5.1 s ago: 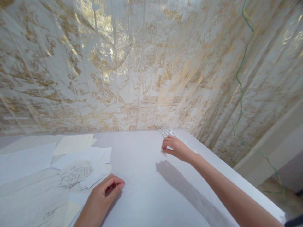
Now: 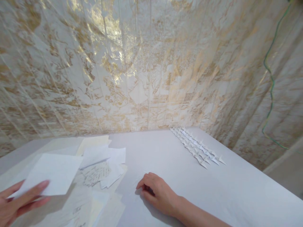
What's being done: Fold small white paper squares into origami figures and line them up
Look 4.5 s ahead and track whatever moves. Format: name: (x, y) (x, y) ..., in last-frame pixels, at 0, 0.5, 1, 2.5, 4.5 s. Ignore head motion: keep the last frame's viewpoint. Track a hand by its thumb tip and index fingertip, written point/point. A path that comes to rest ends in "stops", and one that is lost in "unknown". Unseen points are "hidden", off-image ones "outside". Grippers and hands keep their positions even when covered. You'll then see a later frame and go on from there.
small white paper square: (95, 156) (95, 156) hidden (107, 179) (123, 182)
right hand: (145, 194)/(137, 193) (145, 194)/(137, 192) (141, 198)/(137, 197) (145, 196)/(136, 196) (131, 176)/(129, 173)

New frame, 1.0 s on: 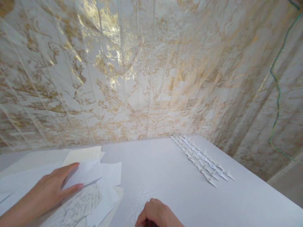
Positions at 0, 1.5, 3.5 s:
small white paper square: hidden (96, 208) (117, 215)
right hand: outside outside (128, 204)/(126, 201)

